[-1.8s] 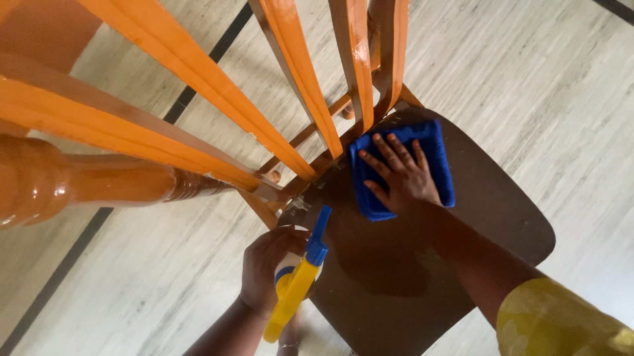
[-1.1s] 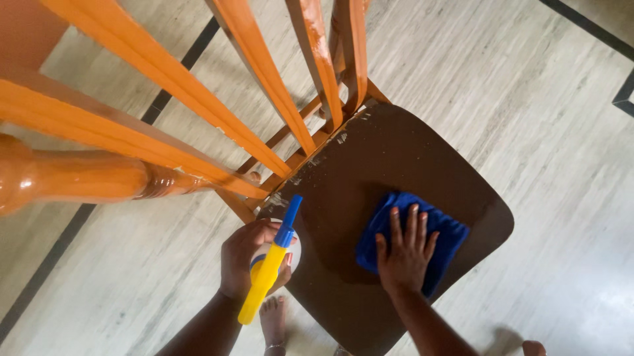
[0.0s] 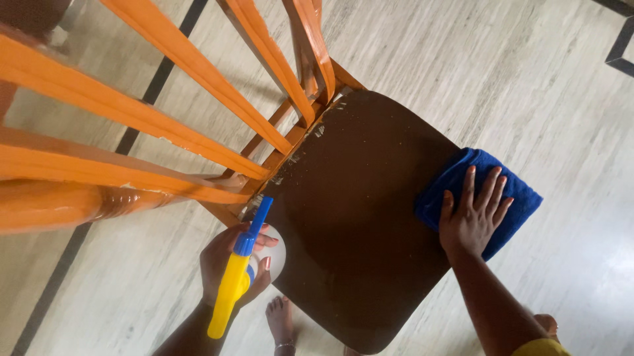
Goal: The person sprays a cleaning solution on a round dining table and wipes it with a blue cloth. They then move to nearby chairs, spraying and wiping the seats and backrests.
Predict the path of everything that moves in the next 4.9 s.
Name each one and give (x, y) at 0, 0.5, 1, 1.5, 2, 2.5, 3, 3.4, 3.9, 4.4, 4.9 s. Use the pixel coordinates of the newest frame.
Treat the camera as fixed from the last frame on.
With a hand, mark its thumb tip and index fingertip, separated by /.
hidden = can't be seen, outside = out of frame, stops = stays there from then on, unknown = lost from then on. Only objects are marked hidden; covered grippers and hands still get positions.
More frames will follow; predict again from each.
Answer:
white spray bottle with yellow and blue trigger: (248, 265) (253, 266) (269, 274) (221, 293) (222, 293) (253, 304) (232, 315) outside hidden hidden hidden
blue cloth: (477, 203) (372, 302) (344, 264) (315, 213) (319, 296) (386, 329) (449, 320) (489, 345) outside hidden hidden
left hand: (266, 259)/(262, 241) (272, 257)/(267, 243) (291, 267)/(270, 248) (246, 286)/(242, 263) (247, 282)/(236, 279) (270, 294)/(262, 284) (246, 308)/(245, 298) outside unknown
right hand: (446, 190)/(472, 165) (342, 300)/(357, 270) (312, 270)/(316, 237) (275, 214)/(285, 180) (284, 327)/(281, 291) outside/(359, 325) (448, 327)/(476, 304) outside/(536, 332) unknown

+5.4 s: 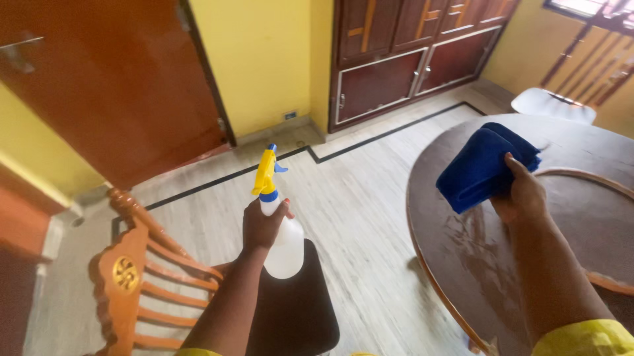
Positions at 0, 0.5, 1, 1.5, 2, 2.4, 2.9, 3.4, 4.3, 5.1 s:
white spray bottle with yellow and blue trigger: (276, 220) (391, 208) (587, 270) outside outside outside outside outside outside hidden
blue cloth: (485, 166) outside outside outside outside hidden hidden hidden hidden hidden
left hand: (286, 201)/(287, 209) (407, 196)/(404, 199) (613, 262)/(604, 262) outside outside outside outside outside unknown
right hand: (509, 155)/(500, 149) outside outside outside outside unknown

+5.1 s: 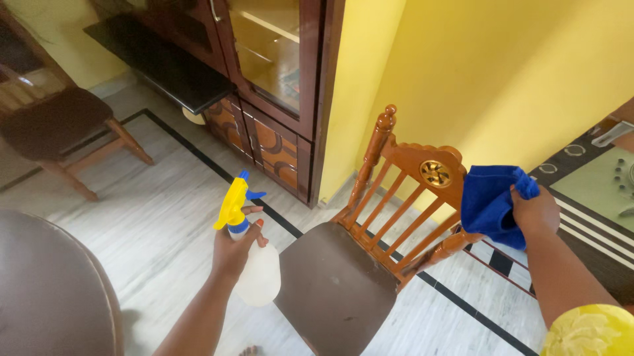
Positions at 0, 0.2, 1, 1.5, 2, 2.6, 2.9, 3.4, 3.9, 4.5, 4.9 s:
white spray bottle with yellow and blue trigger: (248, 245) (255, 253) (272, 270) (263, 298) (244, 354) outside outside (230, 353) outside outside outside
blue cloth: (495, 204) (493, 186) (525, 229) (466, 330) outside outside outside outside outside (370, 352) (276, 352)
wooden chair with brown seat: (365, 257) (364, 256) (318, 294) stops
left hand: (259, 226)/(259, 211) (263, 234)/(265, 217) (287, 262)/(281, 238) (276, 303)/(272, 302) outside/(266, 340) outside outside (240, 353)/(253, 323) outside/(243, 321) outside outside
right hand: (511, 187)/(526, 191) (507, 167)/(522, 169) (539, 218)/(544, 219) (491, 329)/(491, 332) outside outside outside outside outside (346, 347)/(360, 328) outside/(262, 333)

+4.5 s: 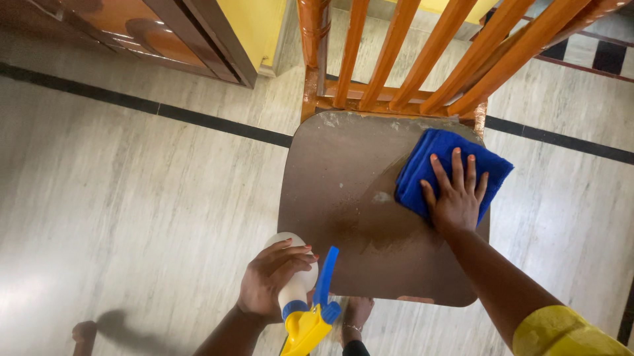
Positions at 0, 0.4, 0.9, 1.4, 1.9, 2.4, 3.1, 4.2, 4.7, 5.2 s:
white spray bottle with yellow and blue trigger: (295, 295) (297, 296) (295, 296) (302, 283) (302, 273) (293, 271) (282, 286) (294, 297) (267, 282) (282, 272)
blue cloth: (452, 178) (343, 221) (453, 171) (341, 180) (319, 160) (372, 143) (452, 240) (321, 180) (315, 251) (424, 263)
left hand: (314, 291)/(306, 270) (313, 294)/(302, 277) (310, 296)/(298, 283) (316, 289)/(306, 281) (308, 274)/(304, 275) (312, 276)/(296, 271) (294, 278)/(283, 275) (301, 301)/(302, 270) (283, 278)/(275, 254) (297, 268)/(288, 254)
right hand: (419, 184)/(430, 158) (316, 239)/(316, 210) (420, 180)/(432, 153) (320, 199)/(322, 169) (295, 184)/(290, 152) (347, 162)/(348, 130) (416, 243)/(434, 218) (295, 198)/(298, 166) (299, 278)/(293, 252) (397, 280)/(400, 249)

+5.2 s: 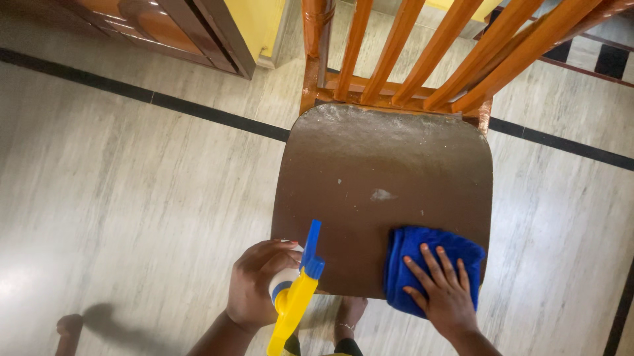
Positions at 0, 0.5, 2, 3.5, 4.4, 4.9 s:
white spray bottle with yellow and blue trigger: (289, 287) (297, 304) (307, 272) (289, 287) (294, 292) (298, 297)
blue cloth: (434, 271) (416, 261) (377, 145) (410, 232) (397, 164) (391, 242)
left hand: (305, 281)/(296, 266) (316, 316)/(304, 287) (323, 285)/(311, 291) (296, 279)/(294, 269) (303, 284)/(297, 272) (307, 287)/(299, 270)
right hand: (405, 289)/(408, 257) (381, 271)/(395, 242) (342, 142)/(364, 114) (384, 252)/(386, 224) (366, 178)/(377, 148) (379, 270)/(368, 242)

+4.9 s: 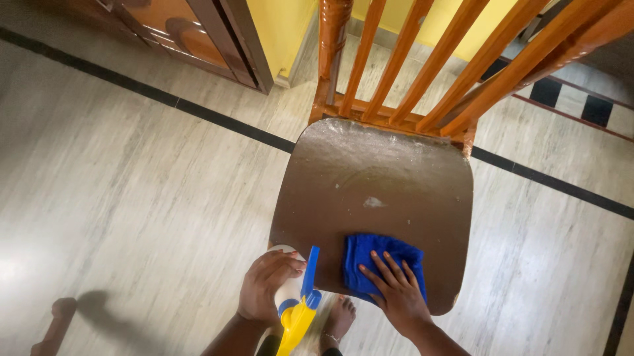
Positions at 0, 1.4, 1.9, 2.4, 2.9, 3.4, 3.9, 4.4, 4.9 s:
white spray bottle with yellow and blue trigger: (291, 301) outside outside outside outside outside outside stops
blue cloth: (384, 269) (452, 248) (282, 210) (95, 198) outside outside outside outside outside
left hand: (301, 292)/(296, 274) outside/(184, 345) outside outside outside outside outside outside unknown
right hand: (370, 294)/(363, 265) (536, 238)/(472, 222) (345, 179)/(292, 181) (115, 162)/(106, 172) outside outside outside outside outside

